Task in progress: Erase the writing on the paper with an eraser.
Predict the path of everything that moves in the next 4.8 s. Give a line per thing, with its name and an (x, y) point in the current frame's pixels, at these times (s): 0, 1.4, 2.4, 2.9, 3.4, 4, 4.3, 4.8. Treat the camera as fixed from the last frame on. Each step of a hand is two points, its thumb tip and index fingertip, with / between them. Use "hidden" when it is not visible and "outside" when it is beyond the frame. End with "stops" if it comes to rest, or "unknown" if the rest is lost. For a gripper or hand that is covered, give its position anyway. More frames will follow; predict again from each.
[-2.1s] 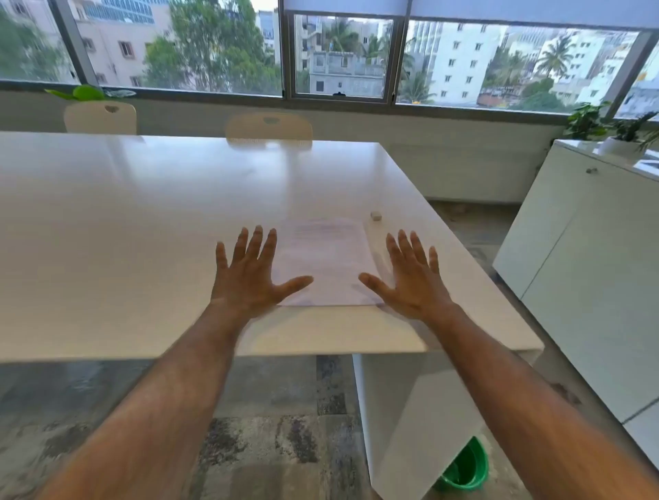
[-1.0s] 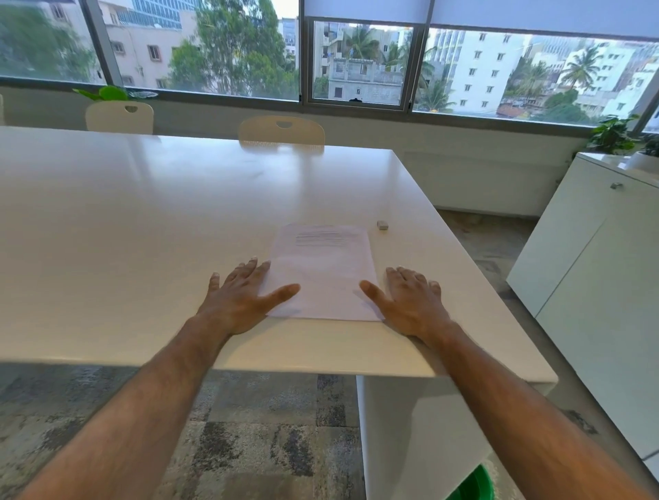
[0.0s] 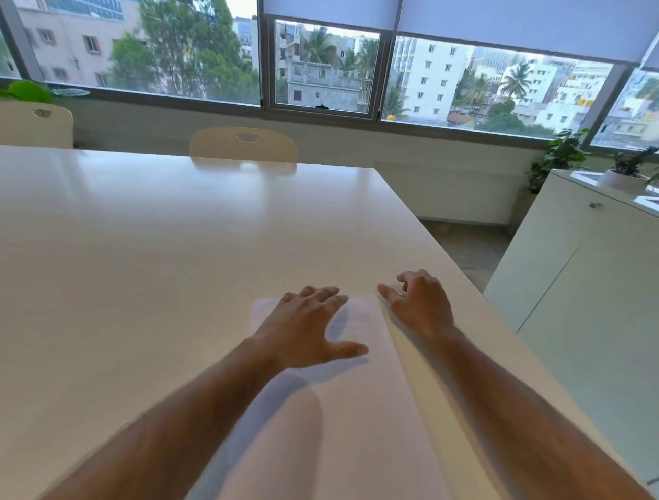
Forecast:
small white eraser: (398, 288) (366, 308) (363, 311) (363, 325) (359, 325) (358, 334) (349, 308) (347, 307)
left hand: (365, 349)/(346, 293) (373, 358)/(360, 290) (375, 359)/(360, 287) (375, 359)/(357, 286) (374, 359)/(351, 285) stops
right hand: (383, 288)/(397, 284) (377, 313)/(370, 308) (375, 318)/(369, 316) (376, 328)/(368, 327) (374, 330)/(365, 327) (371, 337)/(362, 334) (359, 311)/(355, 315) (358, 313)/(355, 321)

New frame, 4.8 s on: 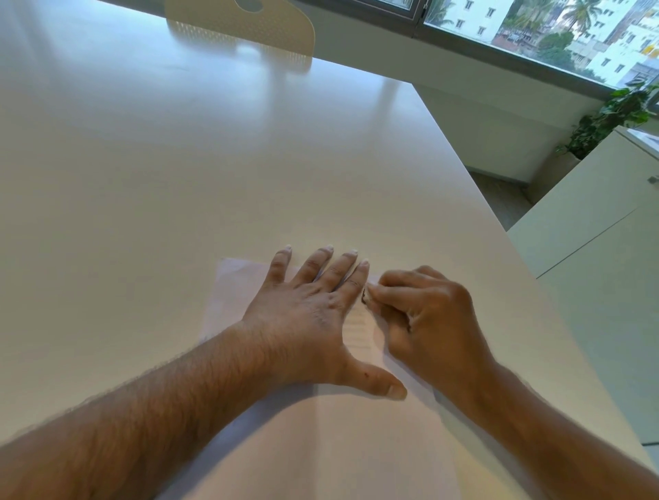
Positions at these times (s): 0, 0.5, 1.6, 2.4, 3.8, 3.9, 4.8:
small white eraser: (366, 295) (363, 303) (356, 299) (353, 318) (340, 304) (341, 343) (327, 295)
left hand: (396, 384)/(367, 255) (397, 385)/(363, 253) (394, 384)/(357, 250) (367, 385)/(341, 252) (367, 386)/(339, 252) (365, 386)/(338, 253) (368, 387)/(325, 246)
right hand: (379, 303)/(371, 313) (371, 302)/(365, 314) (366, 300)/(358, 309) (365, 313)/(358, 324) (352, 316)/(345, 326) (358, 350)/(346, 351) (338, 293)/(330, 306)

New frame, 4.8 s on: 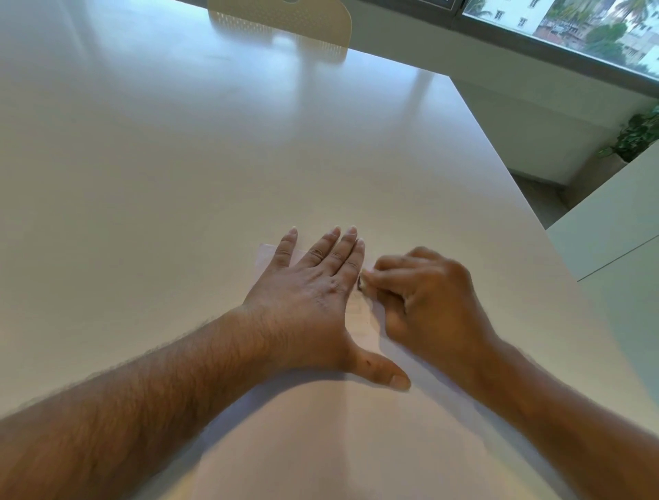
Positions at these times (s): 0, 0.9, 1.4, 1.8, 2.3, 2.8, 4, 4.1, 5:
small white eraser: (361, 283) (372, 319) (366, 283) (358, 274) (356, 285) (356, 325) (357, 326) (352, 287) (350, 334)
left hand: (401, 376)/(361, 235) (399, 376)/(360, 236) (375, 375)/(353, 236) (357, 375)/(342, 235) stops
right hand: (373, 283)/(364, 295) (389, 318)/(378, 331) (379, 286)/(374, 300) (371, 278)/(367, 294) (370, 285)/(364, 302) (370, 317)/(359, 325) (372, 317)/(360, 325) (363, 282)/(358, 300) (369, 337)/(353, 334)

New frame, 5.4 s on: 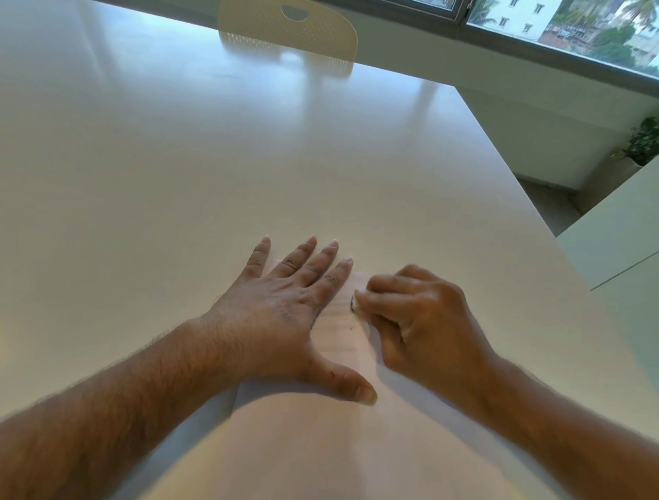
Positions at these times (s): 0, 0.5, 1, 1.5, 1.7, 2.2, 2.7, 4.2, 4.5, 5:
small white eraser: (354, 304) (348, 290) (349, 292) (348, 297) (350, 334) (342, 326) (336, 335) (340, 284) (336, 338) (344, 357)
left hand: (367, 392)/(351, 252) (368, 392)/(352, 252) (368, 393)/(350, 251) (367, 394)/(350, 252) (366, 392)/(350, 251) (365, 391)/(346, 249) (364, 394)/(341, 248) (335, 393)/(324, 249) stops
right hand: (369, 312)/(359, 322) (358, 291)/(351, 301) (362, 296)/(353, 308) (362, 294)/(354, 310) (368, 336)/(359, 342) (357, 332)/(348, 341) (346, 327)/(343, 341) (348, 279)/(346, 291) (352, 333)/(342, 343) (360, 347)/(349, 349)

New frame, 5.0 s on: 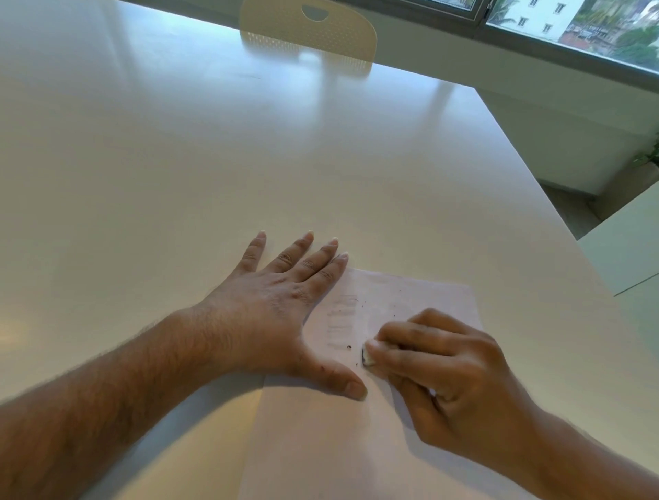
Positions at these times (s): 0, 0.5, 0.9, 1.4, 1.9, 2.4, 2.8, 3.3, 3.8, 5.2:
small white eraser: (367, 357) (350, 324) (353, 290) (349, 291) (355, 291) (346, 310) (340, 351) (339, 344) (340, 319) (332, 310)
right hand: (383, 348)/(371, 349) (365, 319)/(357, 329) (361, 285)/(360, 304) (360, 293)/(359, 313) (363, 289)/(361, 309) (358, 304)/(354, 321) (355, 352)/(348, 356) (352, 345)/(347, 353) (353, 326)/(348, 338) (342, 304)/(341, 319)

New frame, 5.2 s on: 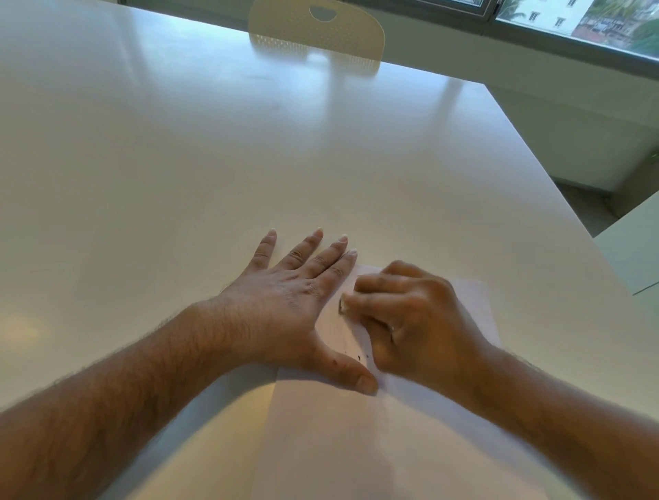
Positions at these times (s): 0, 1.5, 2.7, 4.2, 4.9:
small white eraser: (343, 305) (343, 346) (373, 347) (338, 321) (425, 268)
left hand: (368, 383)/(355, 248) (364, 390)/(354, 248) (366, 391)/(354, 246) (365, 390)/(339, 241) (367, 392)/(341, 240)
right hand: (353, 299)/(352, 314) (357, 348)/(350, 347) (387, 345)/(378, 347) (349, 311)/(349, 323) (430, 279)/(434, 264)

